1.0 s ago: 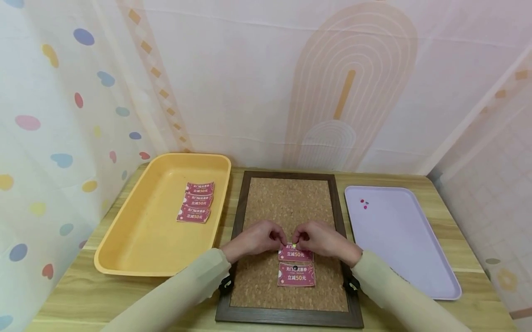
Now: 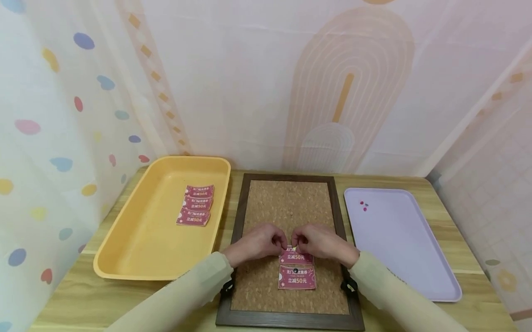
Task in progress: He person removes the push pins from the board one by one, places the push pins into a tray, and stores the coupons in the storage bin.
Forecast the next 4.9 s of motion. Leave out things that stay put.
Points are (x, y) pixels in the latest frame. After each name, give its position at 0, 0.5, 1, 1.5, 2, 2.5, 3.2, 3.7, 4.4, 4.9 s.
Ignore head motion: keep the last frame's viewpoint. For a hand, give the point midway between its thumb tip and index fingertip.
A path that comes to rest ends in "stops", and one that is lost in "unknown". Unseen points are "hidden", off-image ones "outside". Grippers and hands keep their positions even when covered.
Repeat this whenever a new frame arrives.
pink coupon: (296, 255) (296, 255) (296, 255) (295, 255) (292, 250) (289, 244) (275, 234) (259, 225) (231, 218) (205, 217)
pale yellow push pin: (295, 248) (295, 248) (297, 248) (301, 245) (307, 237) (314, 232) (330, 221) (342, 217) (357, 215) (365, 213)
left hand: (271, 248) (272, 249) (271, 248) (270, 247) (268, 242) (264, 237) (249, 229) (232, 222) (203, 216) (181, 212)
right hand: (284, 246) (284, 246) (286, 248) (291, 244) (298, 236) (304, 231) (319, 223) (331, 220) (345, 216) (353, 214)

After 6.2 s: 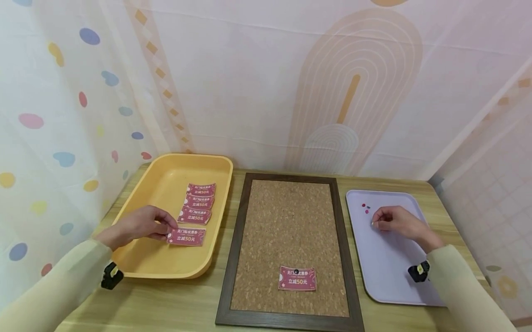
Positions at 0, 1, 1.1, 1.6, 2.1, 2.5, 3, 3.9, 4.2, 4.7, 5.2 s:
left hand: (162, 230) (171, 216) (176, 217) (208, 231) (241, 244) (259, 251) (268, 259) (272, 263) (272, 266) stops
right hand: (360, 224) (360, 220) (359, 221) (350, 225) (334, 234) (319, 241) (303, 251) (287, 265) (285, 268) stops

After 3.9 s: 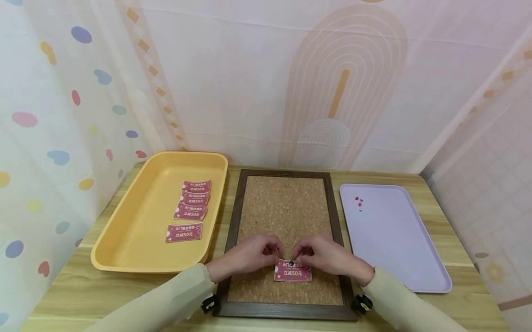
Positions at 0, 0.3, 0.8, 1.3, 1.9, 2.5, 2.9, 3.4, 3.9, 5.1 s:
pink coupon: (293, 270) (293, 270) (293, 271) (292, 271) (293, 270) (292, 271) (290, 271) (283, 263) (270, 254) (196, 225)
black push pin: (292, 263) (292, 263) (291, 264) (291, 263) (291, 263) (294, 263) (301, 257) (311, 247) (321, 238) (356, 221)
left hand: (267, 256) (267, 259) (267, 262) (267, 263) (266, 262) (266, 262) (266, 260) (259, 253) (244, 246) (170, 220)
right hand: (282, 258) (281, 260) (280, 262) (280, 262) (280, 261) (283, 264) (291, 256) (301, 246) (310, 239) (344, 223)

